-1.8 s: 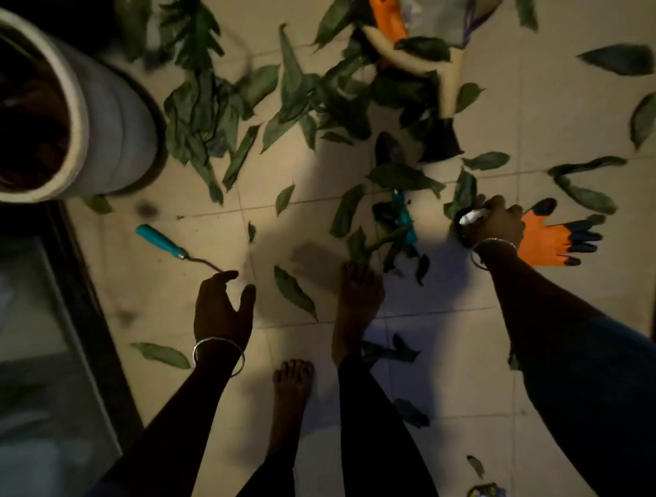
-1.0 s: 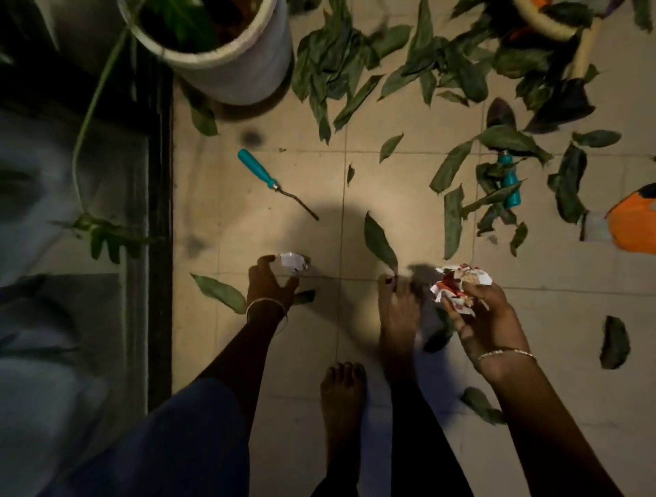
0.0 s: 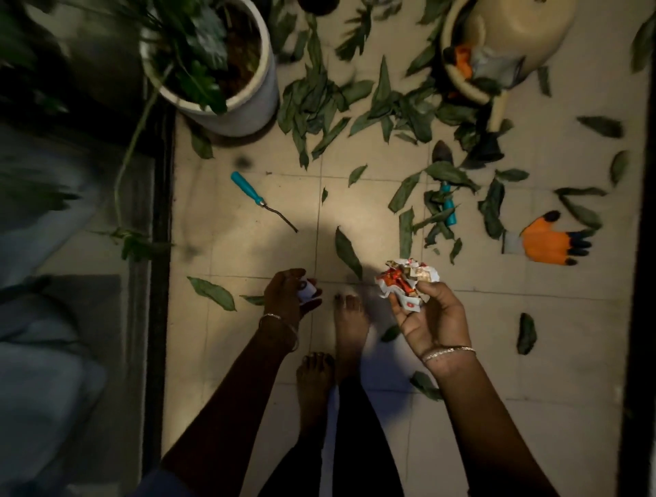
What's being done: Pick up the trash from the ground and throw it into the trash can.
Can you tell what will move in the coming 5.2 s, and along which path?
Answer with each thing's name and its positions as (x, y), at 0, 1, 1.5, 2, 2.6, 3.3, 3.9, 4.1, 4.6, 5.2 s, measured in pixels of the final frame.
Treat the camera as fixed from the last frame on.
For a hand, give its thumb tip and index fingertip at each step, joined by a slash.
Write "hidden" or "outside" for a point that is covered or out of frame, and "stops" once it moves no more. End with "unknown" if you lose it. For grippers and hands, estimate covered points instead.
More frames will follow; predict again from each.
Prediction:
red and white crumpled wrapper: (407, 283) hidden hidden outside hidden hidden hidden hidden hidden hidden
small crumpled white paper scrap: (306, 291) hidden hidden hidden outside hidden hidden hidden hidden hidden

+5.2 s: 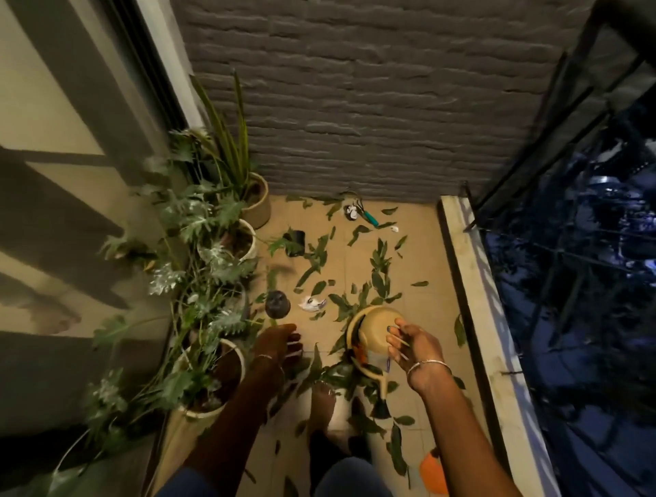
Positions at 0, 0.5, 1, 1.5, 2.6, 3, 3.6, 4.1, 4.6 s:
large white crumpled wrapper: (312, 303) (312, 303) (312, 303) (315, 299) (323, 221) (322, 222) (333, 214) (349, 187) (387, 149)
dark printed crumpled wrapper: (352, 212) (352, 212) (352, 212) (352, 212) (352, 212) (348, 214) (364, 235) (409, 199) (499, 220)
left hand: (290, 330)/(298, 332) (305, 290)/(299, 293) (320, 306)/(310, 295) (317, 306)/(311, 298) (325, 215)/(324, 219) (323, 214)/(322, 221) (333, 204)/(332, 214) (353, 174)/(357, 185) (405, 136)/(397, 148)
right hand: (399, 328)/(392, 325) (379, 272)/(371, 274) (360, 293)/(356, 293) (359, 294)/(355, 294) (358, 219)/(360, 217) (346, 218)/(347, 211) (361, 228)/(363, 230) (411, 191)/(408, 194) (510, 209)/(501, 208)

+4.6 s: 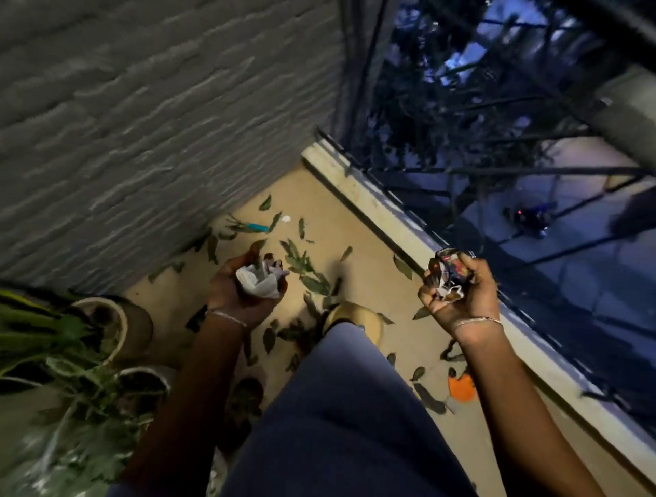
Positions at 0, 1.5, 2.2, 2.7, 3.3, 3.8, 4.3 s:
large white crumpled wrapper: (261, 279) outside outside outside outside outside outside
dark printed crumpled wrapper: (450, 274) outside outside outside hidden hidden hidden
left hand: (272, 250)/(269, 255) outside outside outside outside outside outside
right hand: (456, 258)/(443, 257) outside unknown

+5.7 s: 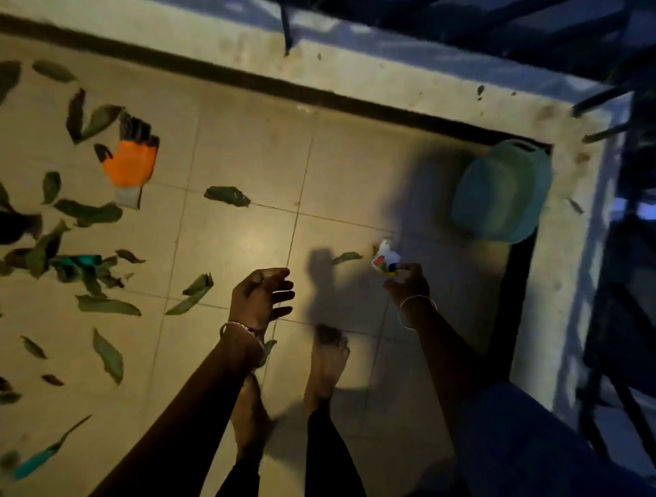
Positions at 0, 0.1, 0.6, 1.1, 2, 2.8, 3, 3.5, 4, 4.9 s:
yellow multicolored crumpled wrapper: (385, 258) (387, 257) (341, 290) (162, 401) hidden hidden hidden hidden hidden outside
left hand: (279, 278)/(290, 273) (277, 282)/(286, 277) (232, 327)/(239, 317) outside unknown
right hand: (383, 284)/(400, 274) (376, 267)/(398, 261) (318, 291)/(319, 298) outside unknown

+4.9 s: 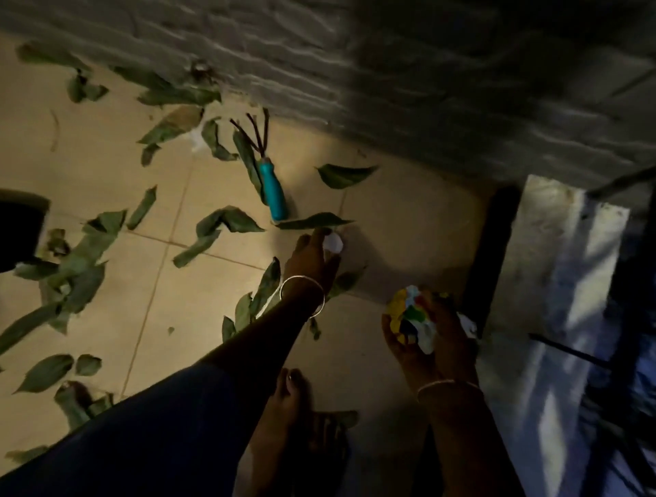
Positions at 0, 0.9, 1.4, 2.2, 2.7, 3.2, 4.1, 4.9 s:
yellow multicolored crumpled wrapper: (413, 317) (367, 281) (121, 272) hidden hidden hidden hidden outside
small white paper ball: (332, 243) outside hidden hidden hidden hidden hidden hidden
left hand: (339, 251)/(328, 229) outside unknown
right hand: (424, 293)/(413, 287) (232, 238)/(230, 218) unknown

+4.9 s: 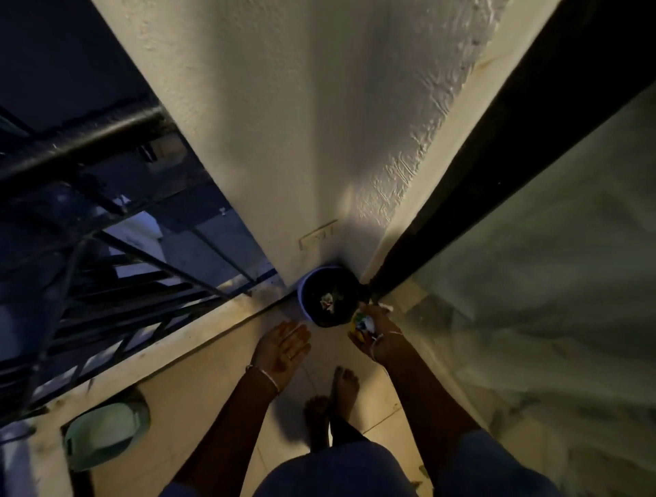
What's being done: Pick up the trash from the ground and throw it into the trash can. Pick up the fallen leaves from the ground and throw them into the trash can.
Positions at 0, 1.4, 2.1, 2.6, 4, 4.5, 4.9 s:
yellow multicolored crumpled wrapper: (365, 324) (334, 301) (334, 301) (334, 301) hidden hidden hidden
small narrow green leaf: (210, 489) (210, 489) (210, 489) (210, 489) outside outside outside
left hand: (285, 326)/(296, 325) (320, 450)/(328, 467) outside outside outside outside outside
right hand: (358, 307)/(357, 314) outside outside outside outside outside outside

